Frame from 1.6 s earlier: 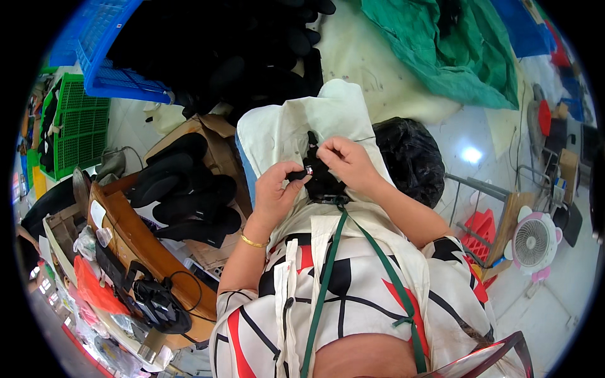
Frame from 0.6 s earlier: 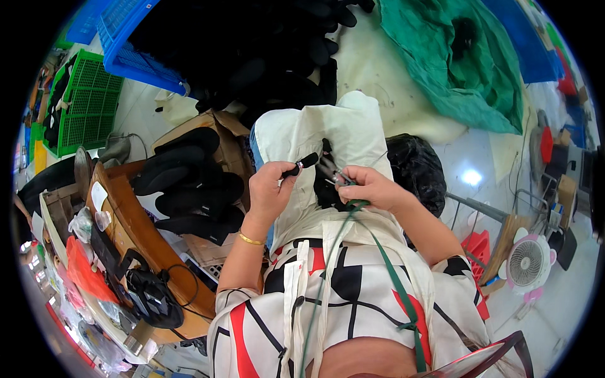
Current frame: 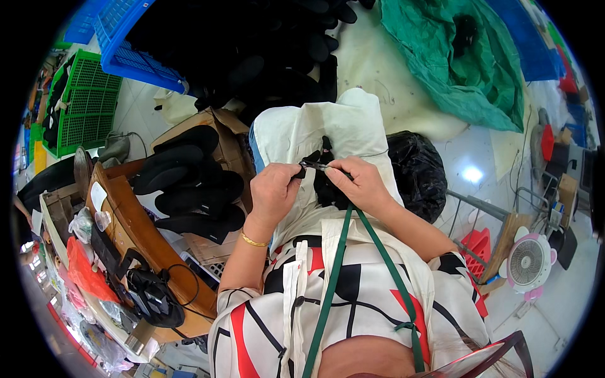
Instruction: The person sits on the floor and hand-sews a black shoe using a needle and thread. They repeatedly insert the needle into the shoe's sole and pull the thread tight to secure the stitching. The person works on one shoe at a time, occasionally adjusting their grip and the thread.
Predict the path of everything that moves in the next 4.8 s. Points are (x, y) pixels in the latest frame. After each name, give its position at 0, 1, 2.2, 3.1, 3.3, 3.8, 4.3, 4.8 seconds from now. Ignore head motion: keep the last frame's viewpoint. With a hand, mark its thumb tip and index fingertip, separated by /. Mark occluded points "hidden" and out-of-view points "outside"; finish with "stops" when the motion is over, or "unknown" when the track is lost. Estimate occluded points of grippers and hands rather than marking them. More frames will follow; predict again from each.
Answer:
black bow with rhinestone: (303, 166) (318, 179) (328, 194) (327, 209) (328, 208) (322, 196) (318, 189) (306, 182)
sewing needle with black thread: hidden (332, 156) (329, 191) (326, 193) (325, 193) (326, 183) (361, 151) (356, 138)
small scissors on green ribbon: (322, 168) (334, 200) stops
left hand: (297, 178)/(297, 170) (314, 185)/(319, 174) (308, 201)/(321, 190) (325, 212)/(326, 202) (325, 211)/(326, 201) (319, 202)/(318, 193) (319, 195)/(317, 187) (310, 188)/(307, 183)
right hand: (330, 173)/(331, 169) (330, 181)/(329, 174) (349, 194)/(337, 192) (335, 203)/(333, 205) (334, 203)/(331, 200) (332, 188)/(330, 180) (367, 139)/(364, 148) (370, 138)/(368, 131)

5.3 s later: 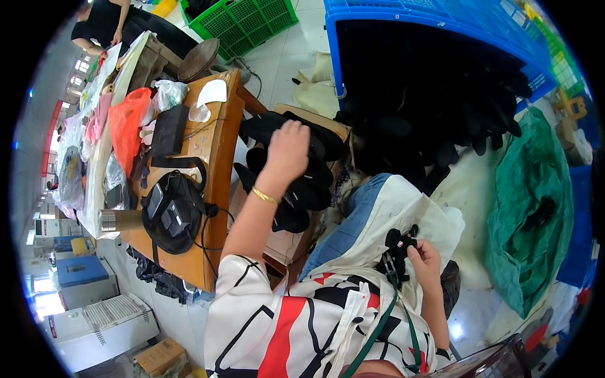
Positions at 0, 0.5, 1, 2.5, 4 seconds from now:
black fabric shoe: (312, 135) (309, 140) (361, 236) (370, 231) (368, 225)
black bow with rhinestone: (401, 243) (398, 242) (420, 238) hidden hidden
sewing needle with black thread: hidden hidden hidden (392, 237) (385, 227)
left hand: (303, 151)/(308, 132) (302, 149)/(303, 134) (374, 265)/(364, 241) (389, 232)/(388, 226) (377, 231)/(380, 225)
right hand: (409, 249)/(409, 248) (408, 248)/(406, 249) (425, 246)/(421, 245) (397, 248)/(397, 244) (397, 243)/(399, 241)

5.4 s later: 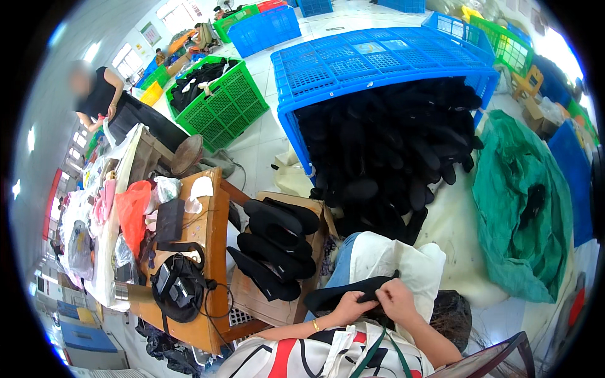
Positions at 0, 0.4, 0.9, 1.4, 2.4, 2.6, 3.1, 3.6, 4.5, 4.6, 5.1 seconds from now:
black fabric shoe: (348, 293) (361, 274) (392, 286) (390, 284) (390, 282) (391, 282) stops
black bow with rhinestone: hidden hidden hidden hidden (381, 301) (381, 303) (381, 302) (385, 309) (389, 311) stops
sewing needle with black thread: hidden hidden hidden (462, 286) (390, 301) (385, 304) (383, 303) (390, 311) hidden hidden hidden
left hand: (377, 304)/(373, 304) (384, 301)/(372, 292) (387, 305)/(388, 297) (390, 304)/(381, 297) (378, 296)/(378, 300) (378, 296)/(378, 300) (378, 296)/(379, 299) (384, 308)/(384, 305) (387, 313)/(387, 308) stops
right hand: (382, 289)/(386, 291) (414, 277)/(411, 285) (467, 283)/(468, 280) (468, 286)/(468, 285) (393, 309)/(391, 304) (390, 311)/(388, 306) (389, 311)/(387, 306) (388, 314)/(386, 316) (391, 316)/(389, 315) (390, 314)/(389, 312) (393, 319)/(388, 316)

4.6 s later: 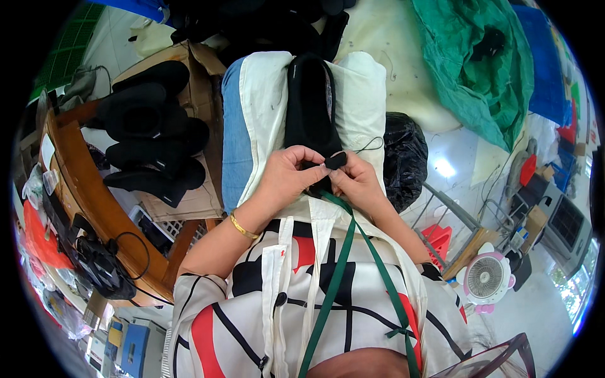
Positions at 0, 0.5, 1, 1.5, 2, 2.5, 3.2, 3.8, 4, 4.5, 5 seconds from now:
black fabric shoe: (311, 118) (311, 118) (311, 118) (311, 121) (300, 128) stops
black bow with rhinestone: (328, 165) (328, 167) (326, 166) (308, 161) (296, 169) (300, 191) (293, 185) stops
sewing needle with black thread: hidden hidden hidden (307, 145) (353, 158) (405, 176) (345, 174) (301, 173) (301, 173) (291, 172) (284, 172)
left hand: (326, 171)/(323, 162) (327, 171)/(324, 164) (325, 172)/(322, 164) (311, 171)/(308, 162) (301, 178)/(298, 170) (294, 194)/(298, 185) (281, 187)/(293, 179) (283, 190)/(297, 181) (284, 189)/(297, 182) stops
right hand: (329, 171)/(327, 167) (336, 176)/(328, 172) (330, 173)/(323, 153) (318, 152)/(318, 146) (309, 171)/(313, 170) (423, 156)/(414, 160) (447, 133)/(445, 125) (316, 179)/(309, 172) (316, 180)/(309, 172) (299, 172)/(304, 165) (293, 171)/(297, 167)

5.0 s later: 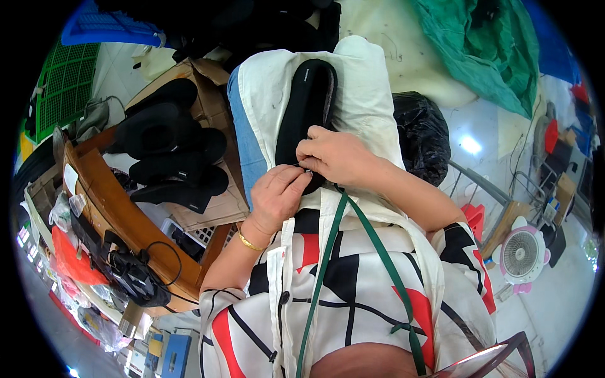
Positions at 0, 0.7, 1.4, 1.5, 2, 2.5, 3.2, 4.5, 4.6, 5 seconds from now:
sewing needle with black thread: (298, 164) (411, 66) (314, 172) (315, 172) (313, 171) (309, 166) (302, 160) (328, 130) (310, 139) (309, 136)
left hand: (299, 182)/(308, 175) (305, 175)/(306, 169) (303, 175)/(300, 171) (303, 175)/(300, 171) (301, 174)/(300, 171) (299, 175)/(297, 169) (298, 181)/(302, 167) stops
right hand: (307, 162)/(310, 159) (443, 65)/(438, 58) (328, 175)/(325, 172) (328, 175)/(325, 173) (323, 176)/(324, 170) (314, 169)/(320, 165) (311, 159)/(314, 155) (351, 128)/(341, 121) (331, 158)/(318, 152) (323, 152)/(325, 149)

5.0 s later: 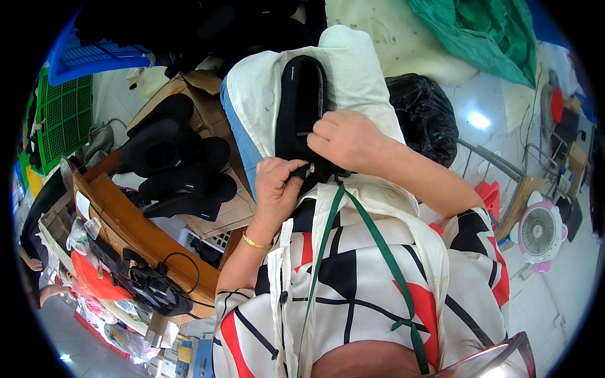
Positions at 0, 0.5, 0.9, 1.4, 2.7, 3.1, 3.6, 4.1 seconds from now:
black fabric shoe: (301, 119) (299, 121) (303, 121) (241, 136) (255, 139) (261, 138) (258, 137) (261, 133)
black bow with rhinestone: (311, 168) (309, 167) (315, 160) (216, 152) (241, 123) (249, 125) (240, 119) (241, 119)
sewing needle with black thread: (304, 134) (309, 82) (319, 90) (390, 66) (248, 117) (256, 112) (265, 106) (269, 100)
left hand: (302, 175)/(305, 166) (301, 172)/(301, 163) (308, 180)/(285, 181) (192, 137)/(190, 119) (243, 134)/(233, 129) (250, 134)/(243, 129) (231, 121)/(237, 130) (233, 119)/(233, 129)
right hand: (321, 148)/(323, 145) (311, 96)/(317, 99) (323, 101)/(327, 102) (387, 71)/(387, 68) (253, 123)/(248, 115) (256, 122)/(253, 112) (270, 121)/(282, 113) (281, 69)/(289, 92)

